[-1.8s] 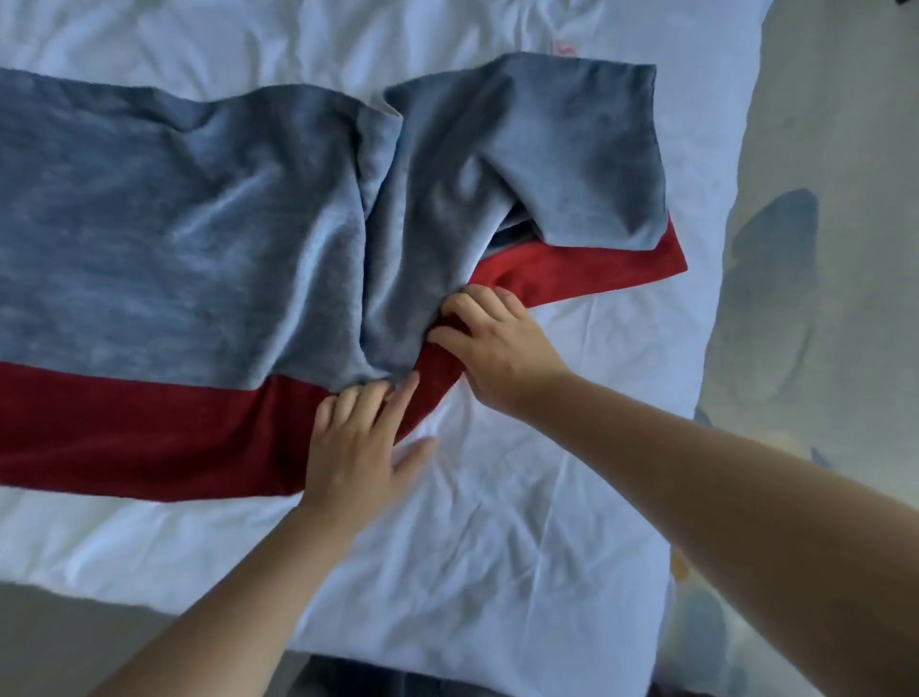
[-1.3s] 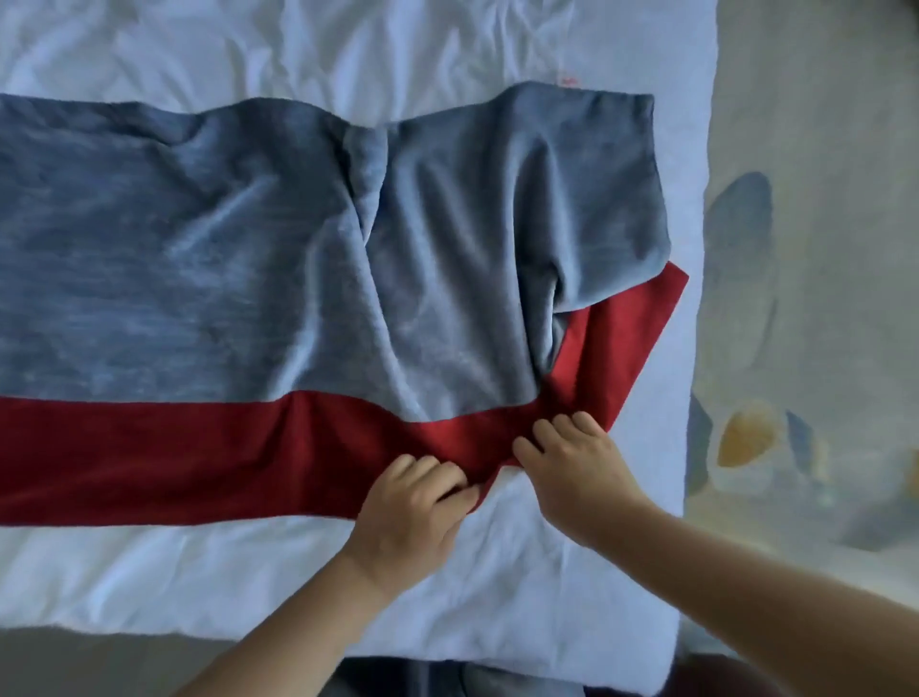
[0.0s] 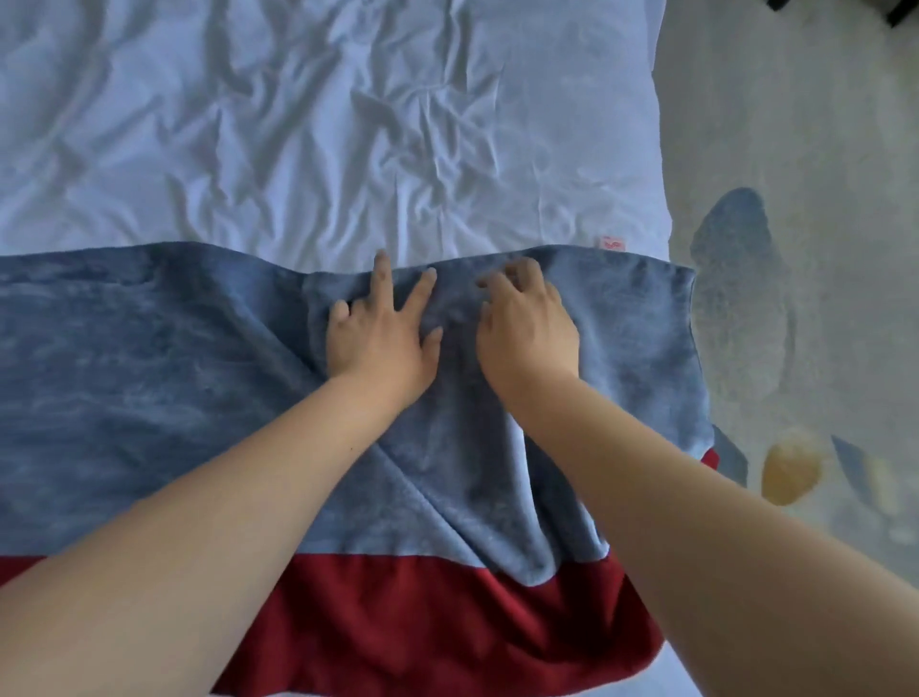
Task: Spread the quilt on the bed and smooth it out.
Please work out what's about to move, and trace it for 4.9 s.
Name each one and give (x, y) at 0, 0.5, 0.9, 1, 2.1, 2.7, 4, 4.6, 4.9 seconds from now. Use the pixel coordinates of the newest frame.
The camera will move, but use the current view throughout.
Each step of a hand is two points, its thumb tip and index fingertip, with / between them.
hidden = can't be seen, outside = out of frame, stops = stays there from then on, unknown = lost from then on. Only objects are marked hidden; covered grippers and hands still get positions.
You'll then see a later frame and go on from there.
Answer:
blue-grey bed runner with red stripe: (215, 431) (200, 375) (258, 391) (278, 395) (531, 493) (600, 520) (366, 442) (163, 410) (173, 404)
left hand: (440, 324)/(426, 262) (455, 248)/(450, 246) (538, 385)/(562, 314) (582, 400)/(597, 349) (704, 383)/(692, 376) (916, 350)/outside (476, 292)/(472, 245) (401, 295)/(363, 230) (395, 289)/(360, 226)
right hand: (498, 309)/(486, 279) (585, 244)/(572, 215) (592, 343)/(586, 300) (614, 361)/(606, 322) (779, 568)/(752, 550) (870, 560)/(840, 548) (577, 277)/(589, 218) (535, 250)/(563, 212) (509, 284)/(549, 236)

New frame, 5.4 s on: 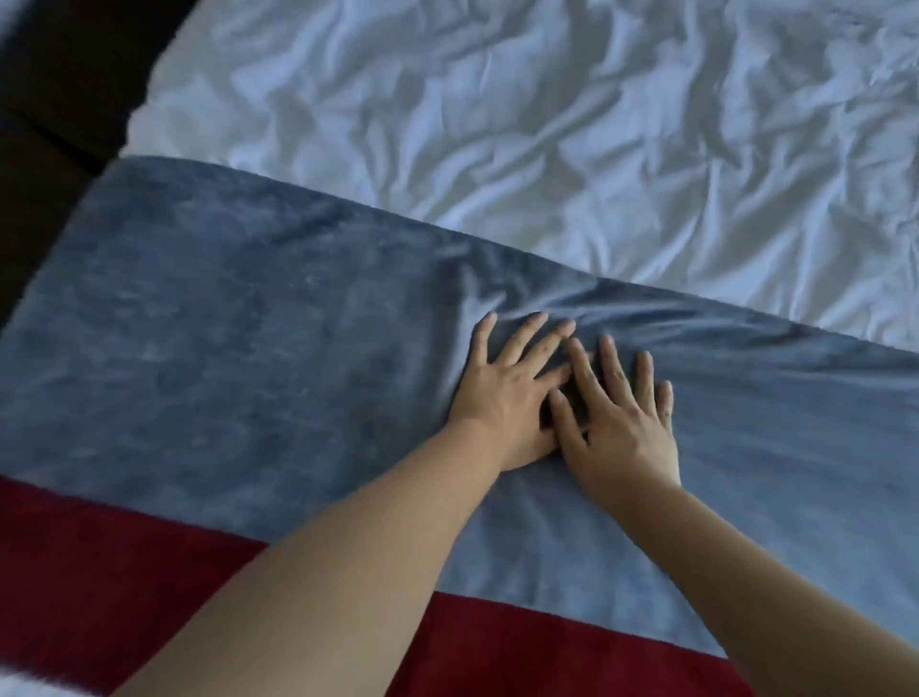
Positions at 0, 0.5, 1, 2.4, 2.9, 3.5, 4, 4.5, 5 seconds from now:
blue-grey bed runner with red stripe: (531, 489) (364, 476) (258, 467) (569, 481) (589, 504) (654, 520) (677, 528) (752, 599) (474, 188)
left hand: (577, 413)/(584, 345) (293, 355)/(300, 278) (175, 327)/(153, 250) (639, 323)/(672, 289) (661, 342)/(661, 299) (672, 688)/(675, 590) outside/(684, 626) outside outside
right hand: (558, 397)/(580, 339) (272, 326)/(278, 269) (141, 315)/(135, 252) (736, 379)/(727, 308) (687, 376)/(706, 329) (693, 666)/(717, 593) outside/(711, 643) outside outside

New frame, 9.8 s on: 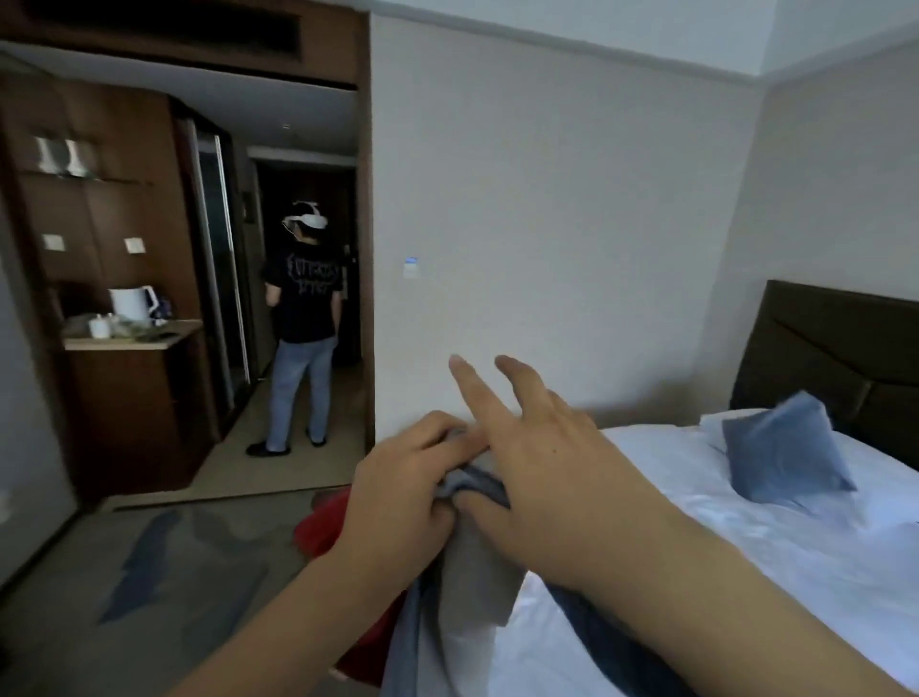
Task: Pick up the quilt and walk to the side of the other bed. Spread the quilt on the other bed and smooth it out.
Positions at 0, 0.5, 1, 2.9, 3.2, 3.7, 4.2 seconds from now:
blue-grey bed runner with red stripe: (459, 575) (366, 401) (473, 378) (545, 393) (549, 370) (554, 398) (534, 462)
left hand: (453, 477)/(498, 446) (379, 361)/(385, 330) (441, 385)/(446, 372) (556, 399)/(563, 406) (580, 344)/(597, 337) (563, 395)/(570, 399) (521, 445)/(533, 443)
right hand: (455, 476)/(449, 349) (382, 342)/(362, 316) (484, 331)/(471, 324) (561, 362)/(569, 351) (556, 347)/(586, 339) (579, 388)/(596, 381) (547, 455)/(551, 451)

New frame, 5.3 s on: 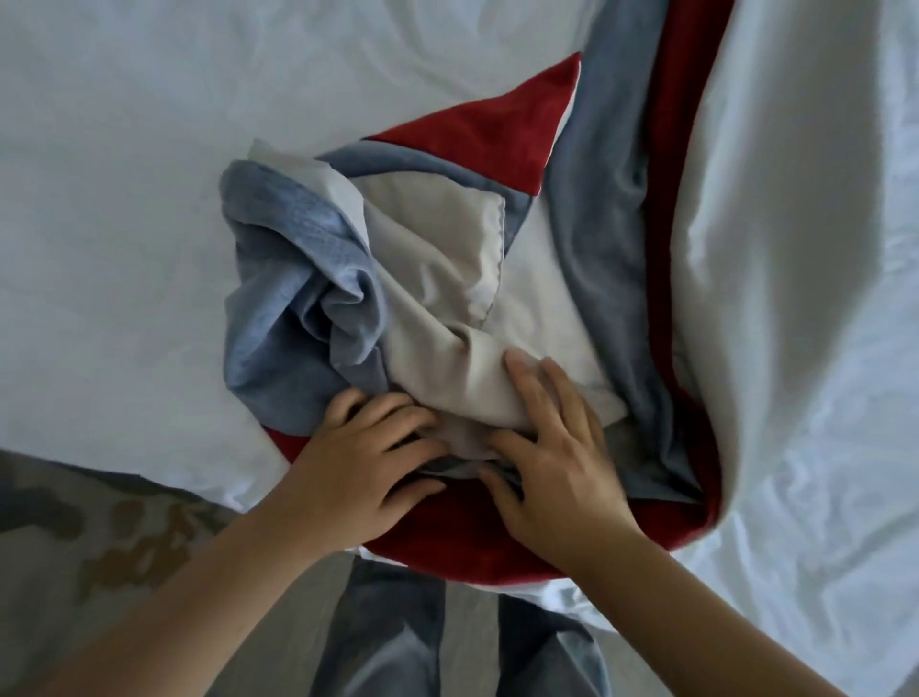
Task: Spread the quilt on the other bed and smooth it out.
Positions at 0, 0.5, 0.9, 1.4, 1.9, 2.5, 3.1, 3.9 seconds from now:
blue-grey bed runner with red stripe: (517, 331) (526, 343) (543, 336) (522, 121) (522, 149) (537, 277) (593, 233) (609, 225)
left hand: (439, 475)/(441, 445) (442, 452)/(447, 431) (434, 367)/(442, 373) outside (476, 265)/(471, 186) (293, 385)/(285, 344) (478, 325)/(502, 289) (454, 253)/(488, 262)
right hand: (478, 476)/(487, 451) (514, 459)/(526, 466) (549, 388)/(576, 405) outside (506, 273)/(523, 170) (516, 409)/(573, 316) (422, 254)/(422, 207) (550, 287)/(526, 278)

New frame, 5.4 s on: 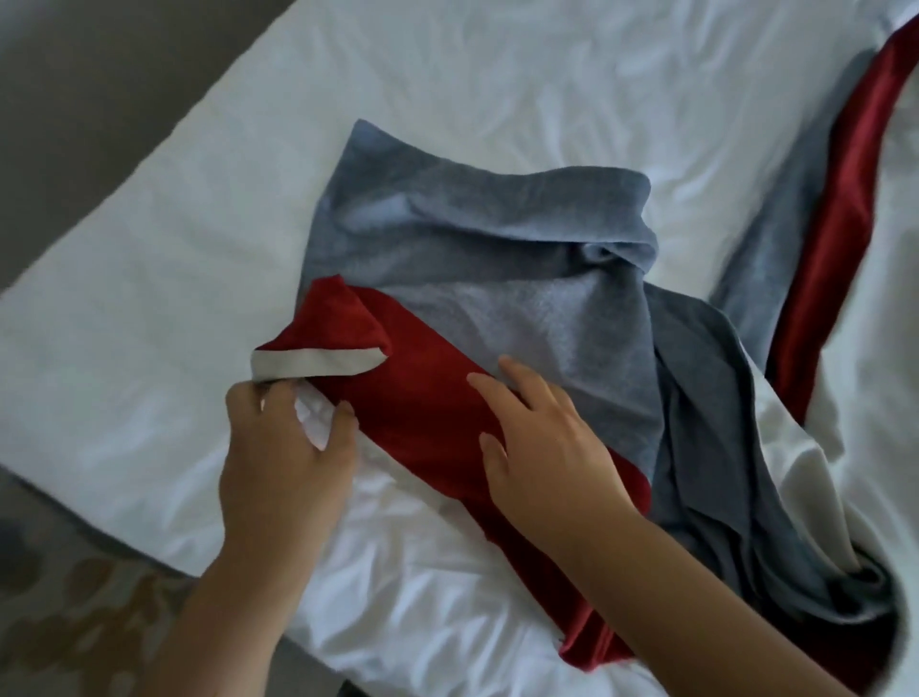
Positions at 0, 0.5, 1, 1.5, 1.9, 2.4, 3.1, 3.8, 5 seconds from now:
blue-grey bed runner with red stripe: (617, 395) (641, 370) (585, 343) (450, 257) (65, 185) (193, 185) (194, 165) (213, 185) (241, 177)
left hand: (347, 403)/(318, 392) (416, 288)/(422, 266) (409, 343)/(374, 297) (302, 305)/(305, 279) outside (57, 230)/(67, 242) (23, 166)/(27, 163) (87, 204)/(101, 185) (98, 178)/(111, 178)
right hand: (483, 430)/(473, 365) (490, 383)/(478, 318) (387, 302)/(383, 254) (318, 242)/(319, 237) outside/(52, 8) (105, 189)/(115, 180) (103, 151)/(112, 142) (217, 47)/(235, 15) (226, 58)/(235, 55)

